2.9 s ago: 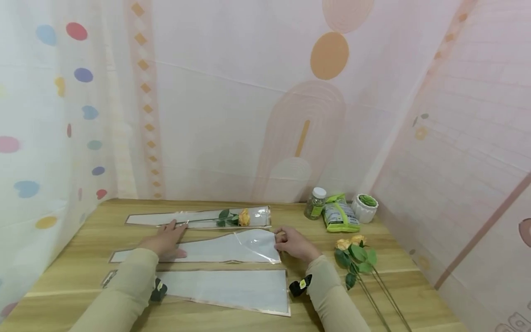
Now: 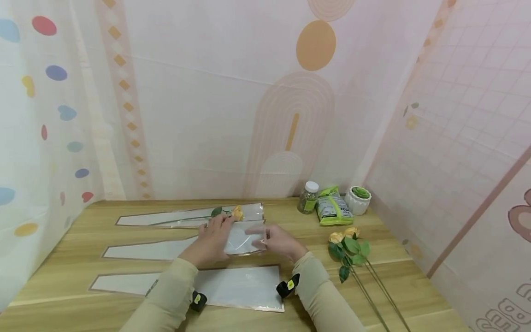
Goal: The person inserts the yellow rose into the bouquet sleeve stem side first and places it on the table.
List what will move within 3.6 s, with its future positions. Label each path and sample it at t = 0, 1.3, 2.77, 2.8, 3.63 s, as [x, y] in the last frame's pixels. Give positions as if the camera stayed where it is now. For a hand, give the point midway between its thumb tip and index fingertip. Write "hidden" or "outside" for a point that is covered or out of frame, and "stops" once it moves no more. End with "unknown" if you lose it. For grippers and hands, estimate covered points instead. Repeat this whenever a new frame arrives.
clear and white bouquet sleeve: [184, 249] [209, 235] [177, 246] [177, 246] hidden
left hand: [222, 236] [196, 232] [217, 233] [217, 233] unknown
right hand: [237, 238] [249, 227] [236, 240] [236, 239] unknown

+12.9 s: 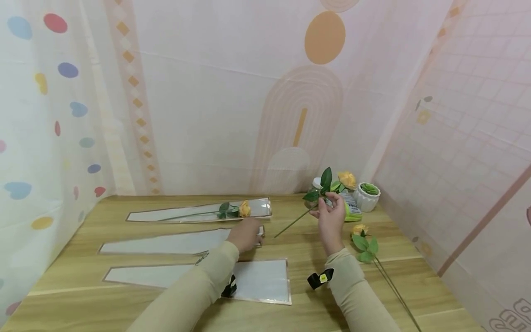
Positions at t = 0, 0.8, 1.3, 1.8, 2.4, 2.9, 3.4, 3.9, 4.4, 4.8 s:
yellow rose: [309, 210] [309, 211] [307, 209] [303, 209] [285, 211] [278, 213] [280, 213] [274, 212] [267, 216] [266, 216]
left hand: [249, 239] [246, 231] [249, 226] [251, 228] [249, 223] [248, 220] [249, 220] stops
right hand: [309, 196] [308, 196] [308, 195] [304, 196] [286, 201] [279, 207] [278, 206] [271, 204] [262, 209] [265, 209]

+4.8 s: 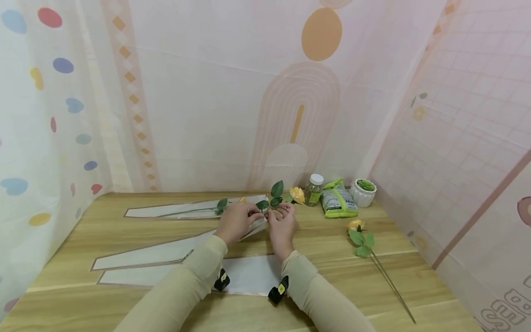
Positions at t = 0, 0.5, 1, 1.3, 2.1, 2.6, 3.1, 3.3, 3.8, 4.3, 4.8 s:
clear and white bouquet sleeve: [184, 247] [182, 251] [184, 249] [185, 248] [184, 239] [185, 235] [185, 234] [185, 233] [185, 232] [184, 230] [186, 227]
yellow rose: [264, 212] [264, 213] [263, 213] [260, 217] [252, 214] [246, 215] [242, 215] [241, 217] [239, 218] stops
left hand: [250, 215] [250, 216] [250, 216] [249, 215] [241, 209] [240, 208] stops
right hand: [262, 205] [278, 201] [275, 199] [275, 200] [278, 201] [267, 203] [265, 203] [265, 201] [261, 203] [255, 204] [252, 208]

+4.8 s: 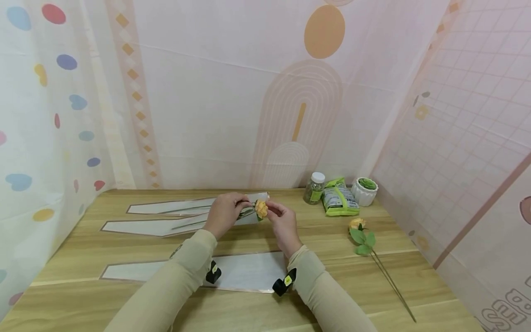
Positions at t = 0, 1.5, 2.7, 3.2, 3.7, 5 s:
clear and white bouquet sleeve: [187, 224] [189, 226] [206, 228] [205, 228] stops
yellow rose: [237, 216] [245, 216] [222, 227] stops
clear and white bouquet sleeve: [222, 269] [222, 269] [222, 269] [222, 269] [222, 269] [192, 268]
left hand: [239, 203] [243, 205] [198, 231] [193, 231] [193, 235] [192, 253]
right hand: [254, 206] [246, 207] [256, 222] [256, 223] [267, 239] [257, 233]

